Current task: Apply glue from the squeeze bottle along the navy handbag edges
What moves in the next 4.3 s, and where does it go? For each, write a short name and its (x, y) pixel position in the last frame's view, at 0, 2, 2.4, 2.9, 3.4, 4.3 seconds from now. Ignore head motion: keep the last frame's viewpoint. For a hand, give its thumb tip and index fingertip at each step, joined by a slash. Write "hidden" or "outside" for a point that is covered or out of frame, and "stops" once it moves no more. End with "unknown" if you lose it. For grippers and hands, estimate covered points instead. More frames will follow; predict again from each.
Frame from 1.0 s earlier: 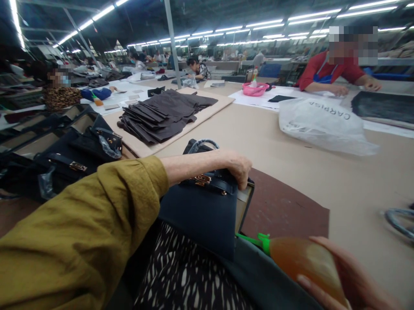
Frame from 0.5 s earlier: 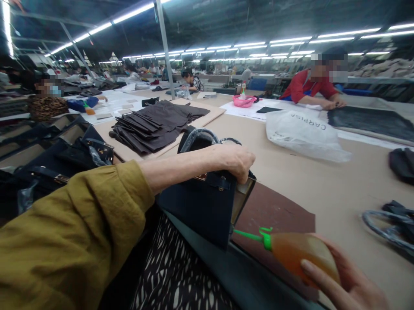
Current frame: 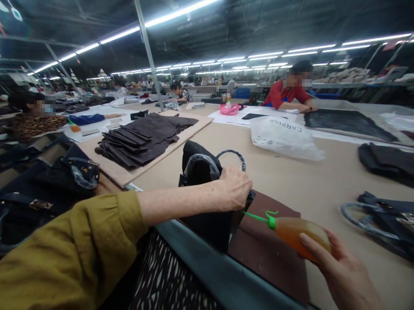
navy handbag with wrapped handles: (210, 200) (200, 218) (195, 217) (195, 228) (194, 227) (196, 234)
amber glue bottle with green nozzle: (299, 235) (277, 230) (278, 235) (278, 245) (278, 241) (282, 250)
left hand: (240, 199)/(239, 190) (231, 222)/(220, 217) (228, 219)/(217, 213) (218, 234)/(213, 233) (211, 241)/(216, 232) (207, 258)/(216, 244)
right hand: (303, 233)/(303, 223) (279, 230)/(285, 220) (279, 235)/(284, 224) (278, 245)/(283, 231) (277, 244)/(283, 230) (284, 244)/(282, 238)

